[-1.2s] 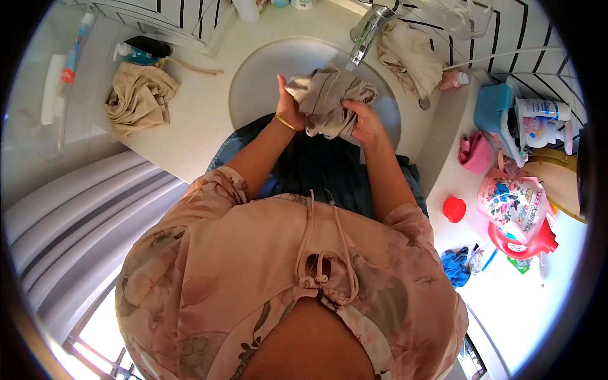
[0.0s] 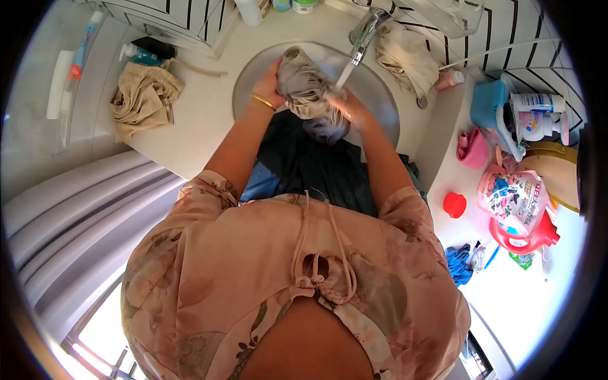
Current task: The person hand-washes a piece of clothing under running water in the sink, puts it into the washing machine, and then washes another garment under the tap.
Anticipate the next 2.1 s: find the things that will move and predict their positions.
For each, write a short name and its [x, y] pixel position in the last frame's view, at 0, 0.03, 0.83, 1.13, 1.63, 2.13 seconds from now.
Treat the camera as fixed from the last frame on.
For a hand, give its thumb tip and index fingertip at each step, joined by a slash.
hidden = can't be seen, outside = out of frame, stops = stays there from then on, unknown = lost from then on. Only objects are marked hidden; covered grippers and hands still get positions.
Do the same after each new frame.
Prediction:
wet grey-beige garment: [310, 89] [305, 88] [310, 127] [325, 92] [324, 105] [327, 95]
left hand: [283, 58]/[297, 60] [279, 56]/[293, 57] [299, 76]/[334, 93] [307, 69]/[336, 75] [313, 85]/[337, 89] [339, 105]/[342, 108]
right hand: [327, 101]/[328, 91] [324, 111]/[325, 98] [327, 167]/[312, 134] [358, 89]/[351, 85] [358, 79]/[344, 73] [328, 67]/[330, 66]

